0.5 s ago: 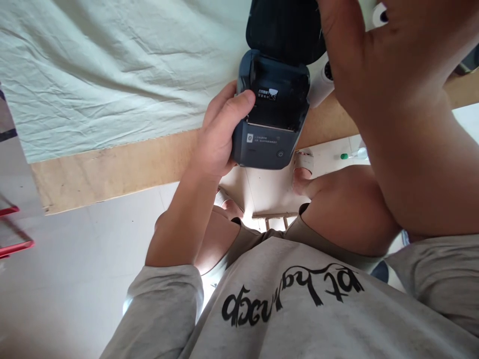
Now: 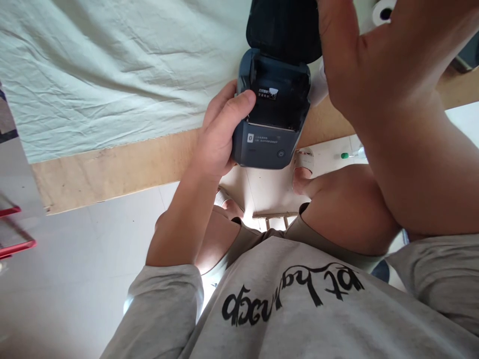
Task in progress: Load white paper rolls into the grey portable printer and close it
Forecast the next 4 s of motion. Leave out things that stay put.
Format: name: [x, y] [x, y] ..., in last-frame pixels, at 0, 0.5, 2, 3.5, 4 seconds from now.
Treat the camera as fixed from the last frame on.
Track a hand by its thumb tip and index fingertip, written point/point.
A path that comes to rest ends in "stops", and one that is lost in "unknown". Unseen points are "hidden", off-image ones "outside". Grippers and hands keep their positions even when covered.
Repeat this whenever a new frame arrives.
white paper roll with narrow core: [383, 15] [373, 12] [279, 63] [267, 140] [270, 158]
left hand: [254, 89]/[266, 93] [244, 84]/[263, 90] [246, 84]/[257, 82] [259, 117]/[264, 53] [266, 108]/[263, 89]

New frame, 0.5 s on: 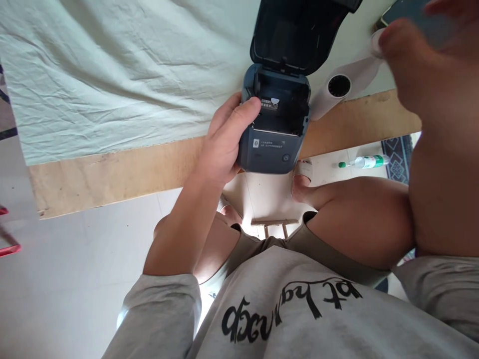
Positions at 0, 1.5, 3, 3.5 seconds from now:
grey portable printer: [275, 118] [275, 117] [280, 123] [279, 130]
white paper roll with narrow core: [379, 44] [291, 84] [280, 153] [281, 168]
left hand: [256, 100]/[271, 104] [257, 99]/[267, 98] [269, 130]/[276, 73] [276, 122]/[273, 104]
right hand: [408, 44]/outside [287, 118]/[299, 75] unknown

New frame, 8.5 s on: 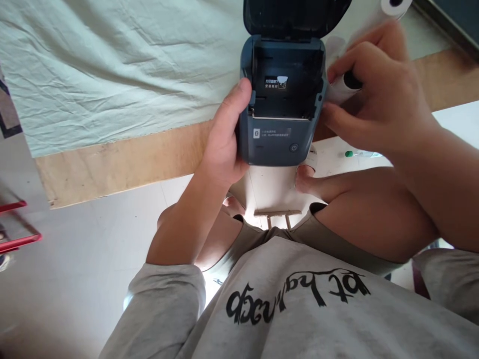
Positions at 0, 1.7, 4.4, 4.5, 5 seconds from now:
white paper roll with wide core: [342, 86] hidden [289, 108] [288, 128] [279, 141]
left hand: [249, 81]/[298, 82] [261, 82]/[275, 81] [277, 118]/[268, 57] [278, 119]/[262, 52] [269, 104]/[272, 78]

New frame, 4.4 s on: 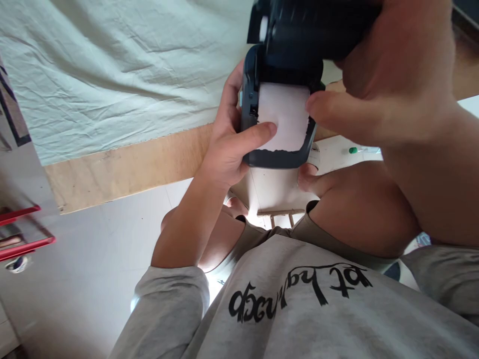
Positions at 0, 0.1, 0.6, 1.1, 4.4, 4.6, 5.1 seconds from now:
white paper roll with wide core: [284, 112] [283, 132] [275, 145] [274, 132] [406, 49] stops
white paper roll with narrow core: hidden hidden [389, 12] [389, 12] [389, 12] [389, 12] [350, 43]
left hand: [273, 121]/[261, 60] [273, 122]/[254, 55] [263, 108]/[265, 82] [228, 90]/[265, 83] [258, 88]/[287, 87] [258, 91]/[284, 94] [258, 88]/[285, 92]

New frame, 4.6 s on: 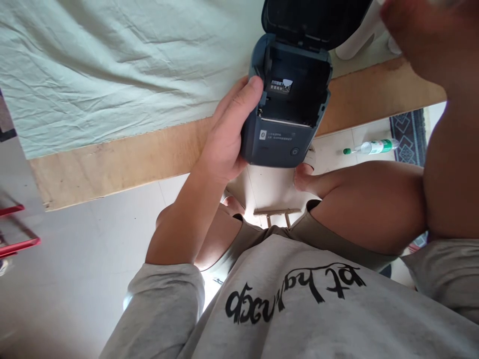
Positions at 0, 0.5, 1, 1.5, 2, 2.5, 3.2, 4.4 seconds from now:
white paper roll with narrow core: [359, 36] [343, 46] [326, 56] [306, 68] [286, 96] [292, 124] [278, 136] [290, 95]
left hand: [258, 79]/[283, 84] [258, 76]/[285, 82] [262, 74]/[282, 83] [262, 78]/[283, 77] [275, 101]/[270, 64] [280, 120]/[266, 44] [266, 108]/[270, 69] [261, 79]/[285, 79]

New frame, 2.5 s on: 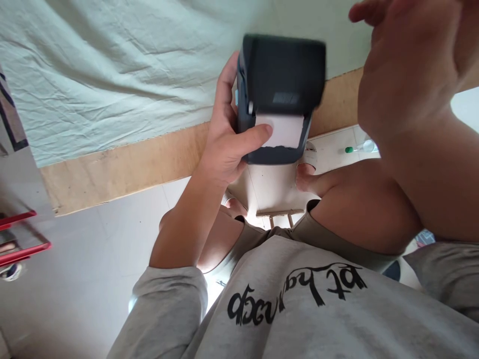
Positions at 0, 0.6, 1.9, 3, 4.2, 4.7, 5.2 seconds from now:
grey portable printer: [279, 100] [273, 100] [278, 106] [270, 107] [274, 104] stops
white paper roll with wide core: [385, 39] [385, 39] [385, 39] [385, 39] [385, 39] [329, 56] [293, 66]
white paper roll with narrow core: [280, 130] [268, 141] [277, 102] [348, 65] [325, 43] stops
left hand: [273, 124]/[255, 53] [259, 113]/[261, 75] [252, 86]/[276, 84] [239, 89]/[259, 84] [244, 82]/[268, 78] [246, 81]/[272, 78] [252, 85]/[268, 78]

